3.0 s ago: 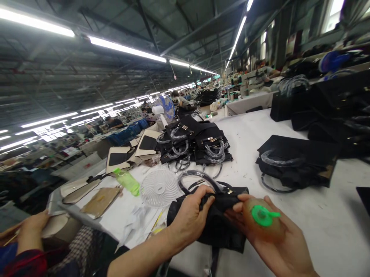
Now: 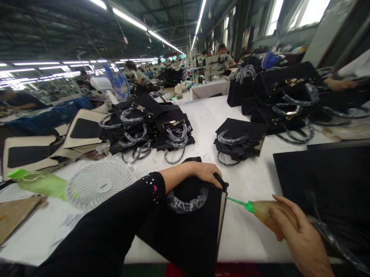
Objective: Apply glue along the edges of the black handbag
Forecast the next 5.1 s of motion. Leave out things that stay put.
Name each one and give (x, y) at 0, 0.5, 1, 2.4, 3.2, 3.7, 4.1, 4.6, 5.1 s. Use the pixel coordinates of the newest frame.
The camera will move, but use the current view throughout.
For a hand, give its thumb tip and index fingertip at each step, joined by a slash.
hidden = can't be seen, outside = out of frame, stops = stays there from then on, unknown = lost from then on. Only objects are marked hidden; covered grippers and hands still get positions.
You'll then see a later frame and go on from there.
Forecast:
black handbag with plastic-wrapped handles: (185, 219) (185, 221) (185, 220) (185, 225) (184, 225) (184, 225) (183, 222) (183, 223) (189, 203)
glue squeeze bottle with green nozzle: (269, 213) (265, 211) (263, 204) (265, 219) (262, 234) (262, 251) (262, 257) (263, 261) (258, 229)
left hand: (221, 190)/(219, 188) (222, 191)/(219, 188) (221, 192)/(218, 188) (222, 192)/(218, 188) (222, 191)/(218, 188) (223, 191)/(218, 187) (222, 189)/(218, 186) (223, 189)/(217, 186) (218, 178)/(219, 173)
right hand: (273, 206)/(274, 198) (266, 205)/(264, 196) (266, 199)/(262, 193) (267, 220)/(261, 211) (266, 231)/(260, 222) (264, 245)/(256, 235) (266, 250)/(258, 238) (267, 255)/(258, 243) (261, 227)/(256, 216)

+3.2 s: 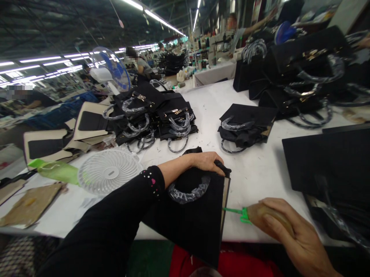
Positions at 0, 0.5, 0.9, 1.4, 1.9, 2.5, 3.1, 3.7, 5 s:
black handbag with plastic-wrapped handles: (188, 209) (188, 209) (187, 207) (186, 207) (190, 189) (190, 196) (192, 195) (192, 193) (189, 200)
glue squeeze bottle with green nozzle: (265, 218) (264, 233) (264, 239) (265, 242) (261, 213) (268, 203) (265, 203) (261, 199) (263, 213)
left hand: (225, 178)/(221, 175) (226, 177)/(221, 175) (225, 176)/(221, 173) (226, 176)/(220, 173) (220, 164)/(221, 159) (206, 170)/(215, 165) (209, 167)/(214, 163) (207, 167)/(213, 163) (201, 199)/(210, 201)
right hand: (269, 215)/(263, 206) (266, 228)/(259, 219) (268, 232)/(260, 221) (268, 237)/(260, 226) (264, 212)/(260, 202) (272, 203)/(268, 193) (265, 200)/(261, 192) (262, 195)/(259, 190) (263, 206)/(259, 202)

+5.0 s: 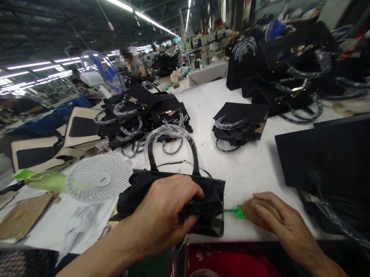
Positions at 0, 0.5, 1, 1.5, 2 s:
black handbag with plastic-wrapped handles: (179, 204) (175, 208) (171, 218) (170, 226) (169, 231)
glue squeeze bottle with green nozzle: (258, 212) (257, 209) (259, 214) (262, 216) (260, 223)
left hand: (192, 202)/(201, 204) (184, 215)/(196, 216) (177, 228)/(192, 228) (174, 238)/(187, 239) (172, 245)/(189, 245)
right hand: (257, 205)/(254, 200) (256, 204)/(253, 199) (258, 207)/(254, 203) (261, 212)/(257, 205) (263, 219)/(258, 210)

